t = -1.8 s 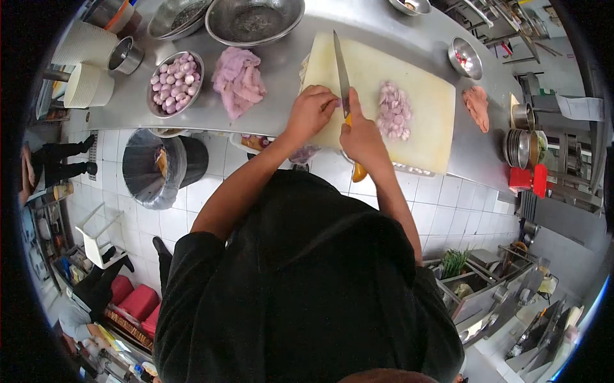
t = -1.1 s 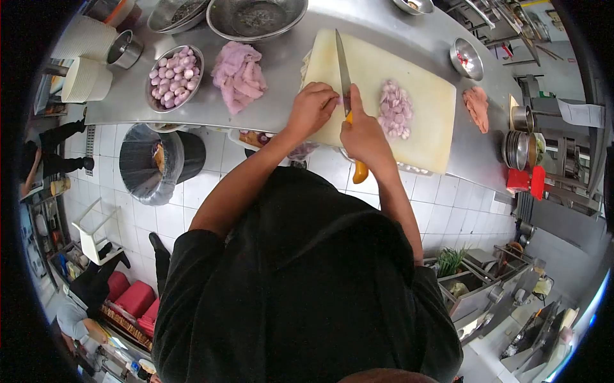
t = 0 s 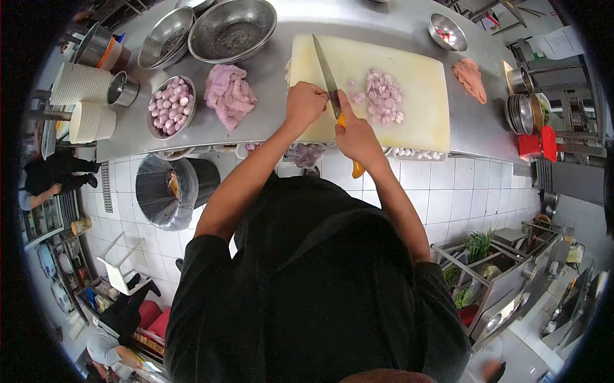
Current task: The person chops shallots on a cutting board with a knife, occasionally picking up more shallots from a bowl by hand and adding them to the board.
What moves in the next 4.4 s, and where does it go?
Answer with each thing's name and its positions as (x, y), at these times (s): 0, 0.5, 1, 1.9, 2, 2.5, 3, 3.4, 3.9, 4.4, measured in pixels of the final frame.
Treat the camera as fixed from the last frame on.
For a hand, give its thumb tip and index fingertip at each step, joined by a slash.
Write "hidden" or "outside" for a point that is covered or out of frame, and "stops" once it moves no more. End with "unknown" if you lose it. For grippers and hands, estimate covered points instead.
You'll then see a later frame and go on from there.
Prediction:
knife with orange handle: (335, 101) (333, 102) (334, 97) (332, 102) (327, 95) (345, 90) (369, 100) (340, 99) stops
peeled shallot: hidden hidden hidden hidden hidden hidden hidden hidden (185, 77) (327, 97)
left hand: (326, 96)/(325, 99) (325, 96)/(324, 97) (325, 95)/(325, 96) (323, 95)/(324, 95) (323, 95)/(325, 96) (321, 97)/(319, 92) (200, 116)/(199, 111) (169, 100)/(164, 85) (189, 86)/(183, 74) (326, 101)/(326, 91)
right hand: (338, 128)/(344, 91) (336, 126)/(342, 91) (340, 120)/(342, 82) (337, 126)/(341, 88) (331, 120)/(337, 84) (347, 114)/(356, 78) (367, 122)/(374, 92) (343, 123)/(347, 86) (344, 123)/(349, 88) (345, 125)/(352, 90)

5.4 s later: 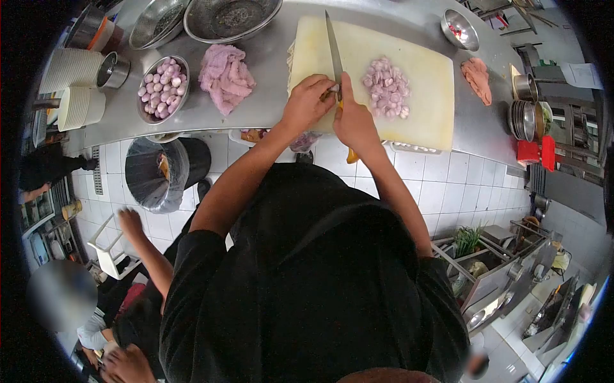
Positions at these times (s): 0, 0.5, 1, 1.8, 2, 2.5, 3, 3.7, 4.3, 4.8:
knife with orange handle: (339, 83) (339, 81) (358, 89) (356, 100) (356, 101) (354, 97) (346, 88) stops
peeled shallot: (335, 88) (334, 88) (348, 93) (338, 90) (339, 90) (340, 90) (340, 89) (340, 89) (342, 92) (338, 87)
left hand: (331, 96)/(332, 84) (331, 96)/(332, 83) (336, 104)/(347, 97) (339, 90)/(338, 83) (340, 90)/(339, 85) (337, 90)/(338, 84) (338, 90)/(338, 84) (337, 90)/(339, 87) (340, 96)/(343, 84) (333, 75)/(334, 66)
right hand: (341, 113)/(348, 77) (340, 109)/(350, 73) (358, 117)/(370, 80) (358, 126)/(365, 88) (358, 128)/(365, 90) (354, 123)/(363, 80) (346, 113)/(355, 79) (347, 115)/(356, 75) stops

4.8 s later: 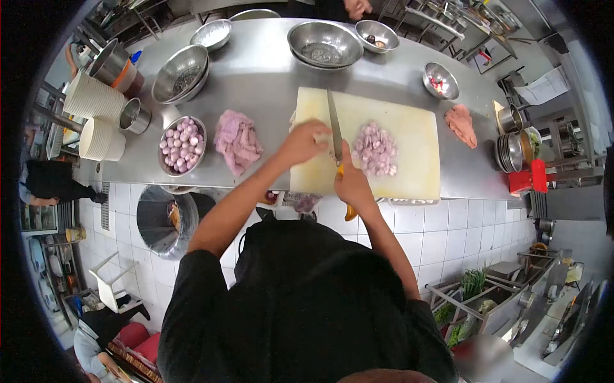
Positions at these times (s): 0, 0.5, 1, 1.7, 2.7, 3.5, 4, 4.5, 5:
knife with orange handle: (339, 154) (339, 154) (337, 155) (339, 159) (337, 160) (333, 153) (340, 151) (363, 152) (349, 156)
left hand: (327, 143)/(328, 135) (327, 159)/(327, 156) (331, 156)/(331, 157) (330, 157)/(331, 159) (329, 156)/(330, 159) (328, 157)/(329, 158) (321, 155)/(322, 150) (196, 135)/(188, 127) (194, 130)/(188, 122)
right hand: (339, 178)/(349, 142) (340, 177)/(349, 141) (340, 180)/(346, 145) (342, 180)/(348, 145) (342, 183)/(347, 149) (333, 178)/(342, 144) (340, 175)/(348, 142) (362, 173)/(371, 142) (351, 178)/(357, 145)

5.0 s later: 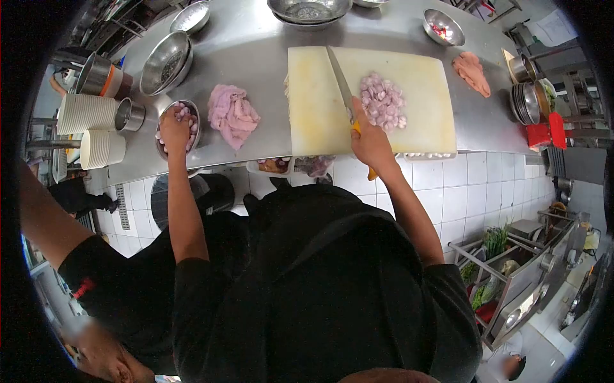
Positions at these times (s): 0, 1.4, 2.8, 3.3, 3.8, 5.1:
knife with orange handle: (351, 110) (349, 107) (349, 106) (328, 106) (325, 111) (324, 106)
steel colander nested in a steel bowl: (310, 8) (310, 2) (377, 19) stops
left hand: (187, 113)/(179, 106) (291, 11)/(272, 18) (338, 21)/(332, 23) (321, 124)/(315, 115) (315, 117)/(314, 112) (318, 118)/(315, 109)
right hand: (356, 134)/(358, 98) (355, 134)/(357, 98) (355, 134)/(355, 98) (337, 134)/(335, 97) (334, 137)/(331, 99) (336, 130)/(331, 93)

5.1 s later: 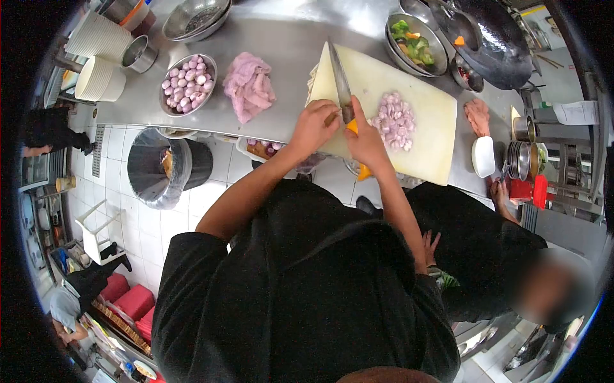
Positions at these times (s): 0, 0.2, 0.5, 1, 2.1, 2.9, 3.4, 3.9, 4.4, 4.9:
knife with orange handle: (346, 108) (360, 109) (358, 111) (363, 120) (344, 122) (338, 116) (347, 113) (339, 116) (343, 119) (338, 112)
peeled shallot: (339, 113) (342, 113) (329, 97) (338, 116) stops
left hand: (337, 117)/(337, 108) (341, 121)/(342, 110) (328, 105)/(329, 95) (334, 122)/(342, 112) (332, 118)/(331, 114) stops
right hand: (350, 134)/(357, 98) (362, 134)/(369, 99) (357, 136)/(369, 101) (361, 144)/(373, 111) (348, 145)/(352, 108) (342, 143)/(346, 104) (350, 139)/(358, 102) (340, 142)/(348, 105) (347, 142)/(353, 102) (338, 141)/(348, 100)

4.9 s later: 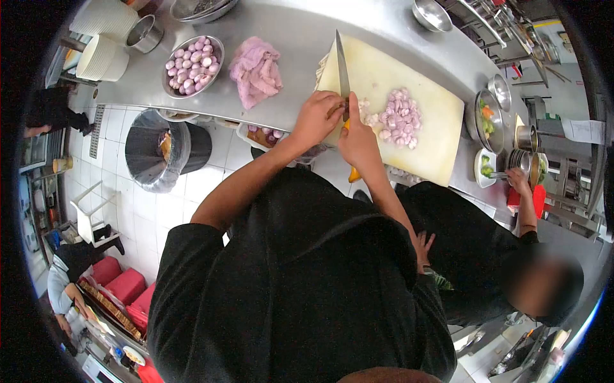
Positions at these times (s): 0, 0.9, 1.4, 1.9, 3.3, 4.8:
knife with orange handle: (346, 104) (354, 112) (356, 117) (357, 115) (363, 106) (364, 110)
left hand: (340, 109)/(341, 102) (346, 111)/(346, 109) (344, 109)/(346, 109) (346, 110)/(347, 109) (339, 109)/(340, 100) (207, 35)/(199, 29)
right hand: (344, 133)/(357, 93) (351, 140)/(365, 104) (354, 142)/(369, 105) (355, 140)/(369, 102) (359, 131)/(378, 97) (359, 133)/(373, 98)

